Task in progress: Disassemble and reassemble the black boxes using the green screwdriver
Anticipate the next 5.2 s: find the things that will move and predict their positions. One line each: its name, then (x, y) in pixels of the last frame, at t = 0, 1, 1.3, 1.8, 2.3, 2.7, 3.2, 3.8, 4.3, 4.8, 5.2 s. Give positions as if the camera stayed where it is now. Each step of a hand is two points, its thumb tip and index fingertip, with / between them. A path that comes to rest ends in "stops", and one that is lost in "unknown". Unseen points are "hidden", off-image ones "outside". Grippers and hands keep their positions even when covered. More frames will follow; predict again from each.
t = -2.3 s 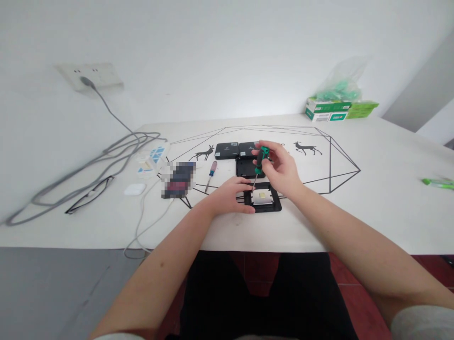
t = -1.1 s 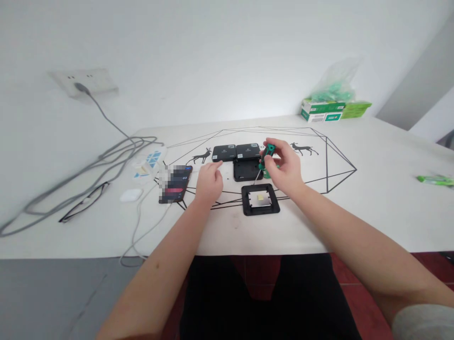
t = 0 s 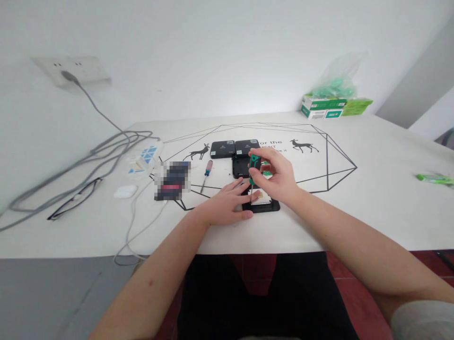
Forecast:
left hand: (252, 216)/(260, 198) (248, 215)/(255, 204) (248, 215)/(254, 203) (248, 215)/(253, 203) (248, 215)/(253, 203) (248, 215)/(253, 203) (248, 216)/(254, 204) (248, 216)/(254, 203) (249, 217)/(254, 203) (249, 217)/(254, 203) (250, 216)/(251, 199)
right hand: (252, 170)/(248, 154) (247, 176)/(243, 161) (250, 171)/(246, 164) (248, 173)/(250, 162) (248, 173)/(247, 160) (257, 162)/(244, 158) (244, 180)/(256, 160) (255, 165)/(245, 158) (252, 166)/(258, 158) (258, 161)/(256, 159) (260, 165)/(256, 156)

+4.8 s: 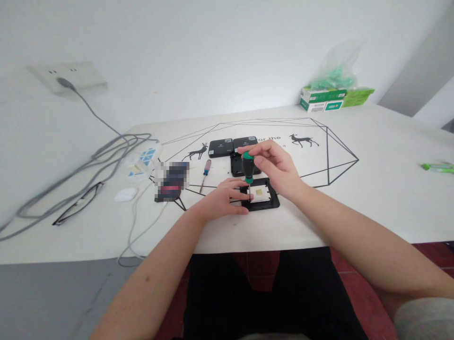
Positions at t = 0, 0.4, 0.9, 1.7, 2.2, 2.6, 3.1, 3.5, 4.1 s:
green and black screwdriver: (249, 171) (254, 170) (249, 170) (260, 158) (264, 155) (267, 156) (265, 159) stops
left hand: (249, 214)/(254, 201) (250, 214)/(250, 197) (247, 203)/(249, 197) (242, 186)/(243, 188) (216, 171)/(219, 164) (256, 212)/(259, 189) (249, 206)/(254, 191) (250, 203)/(253, 191) (250, 204)/(256, 189)
right hand: (252, 159)/(251, 157) (256, 162)/(251, 154) (244, 168)/(252, 153) (259, 153)/(263, 136) (261, 149)/(267, 133) (263, 153)/(264, 136) (260, 158)/(261, 140) stops

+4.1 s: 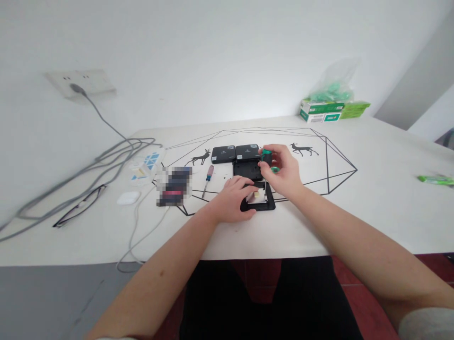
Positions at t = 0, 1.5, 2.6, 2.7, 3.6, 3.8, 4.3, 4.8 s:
left hand: (252, 210)/(258, 195) (259, 214)/(264, 196) (260, 214)/(266, 195) (261, 215)/(267, 195) (259, 213)/(265, 187) (254, 210)/(259, 179) (249, 195)/(243, 170) (250, 192)/(244, 172)
right hand: (260, 165)/(263, 149) (272, 156)/(265, 151) (274, 153)/(261, 153) (274, 152)/(262, 154) (278, 151)/(268, 153) (260, 161)/(270, 153) (277, 153)/(266, 151) (261, 161)/(266, 150)

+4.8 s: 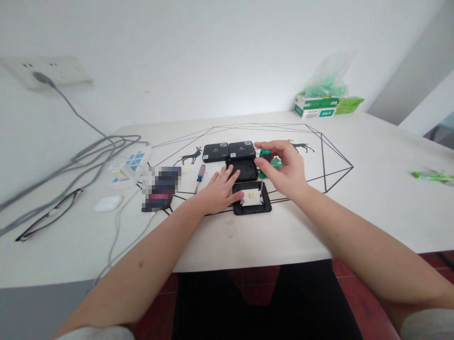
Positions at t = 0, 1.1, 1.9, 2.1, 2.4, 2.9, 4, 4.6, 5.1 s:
green and black screwdriver: (263, 166) (267, 166) (267, 166) (267, 167) (268, 164) (266, 163) (277, 146) (297, 166) (296, 164)
left hand: (245, 193)/(238, 172) (224, 179)/(206, 168) (231, 180)/(215, 168) (232, 179)/(216, 164) (242, 186)/(228, 166) (237, 187)/(224, 167) (236, 179)/(236, 182) (230, 177)/(230, 161) (243, 213)/(243, 192)
right hand: (257, 161)/(261, 149) (270, 157)/(259, 149) (268, 160)/(256, 151) (257, 161)/(259, 152) (271, 153)/(264, 144) (264, 158)/(263, 142) (271, 144)/(282, 126) (290, 163)/(293, 158) (253, 206)/(251, 198)

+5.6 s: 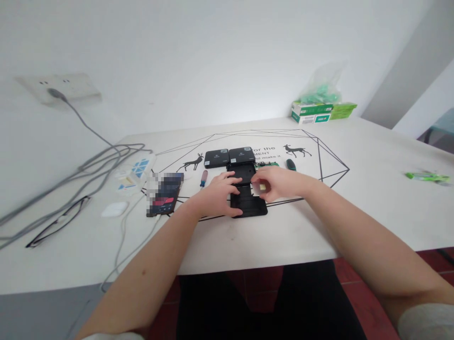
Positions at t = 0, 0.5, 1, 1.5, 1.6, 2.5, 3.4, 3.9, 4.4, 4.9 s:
silver metal plate with yellow pad: (261, 189) (272, 195) (274, 197) stops
green circuit board: (268, 166) (268, 166) (268, 166) (268, 166) (268, 166) (266, 162) (238, 171) (242, 172) stops
left hand: (239, 215)/(238, 199) (236, 216)/(236, 199) (238, 218)/(235, 202) (238, 221)/(236, 202) (238, 221)/(236, 202) (242, 193)/(236, 194) (232, 169)/(230, 162) (238, 183)/(232, 179) (236, 181)/(233, 185) (235, 182)/(233, 183)
right hand: (263, 196)/(259, 190) (277, 205)/(270, 195) (280, 206)/(272, 196) (279, 209)/(270, 199) (276, 205)/(269, 196) (270, 166)/(270, 166) (250, 170)/(251, 163) (251, 171)/(254, 171) unknown

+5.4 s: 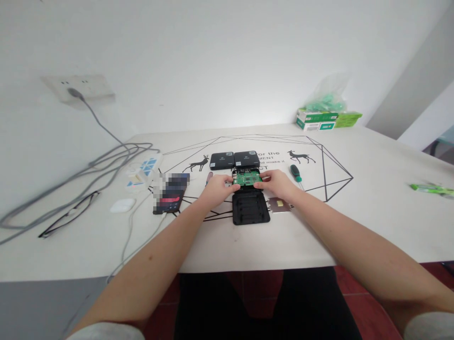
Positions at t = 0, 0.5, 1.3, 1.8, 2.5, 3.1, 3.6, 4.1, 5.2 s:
silver metal plate with yellow pad: (279, 204) (279, 204) (279, 204) (279, 204) (278, 204) (276, 199) (251, 206) stops
left hand: (239, 186)/(234, 184) (238, 188)/(234, 185) (236, 187)/(237, 189) (239, 189)/(239, 191) (237, 225)/(244, 203) (239, 219)/(245, 181) (236, 218)/(241, 202) (238, 217)/(240, 205) (214, 181)/(217, 180)
right hand: (253, 185)/(256, 180) (255, 187)/(257, 182) (253, 187)/(252, 188) (254, 188)/(254, 191) (283, 216)/(280, 200) (282, 208)/(275, 198) (252, 216)/(247, 208) (250, 219)/(248, 210) (282, 167)/(287, 171)

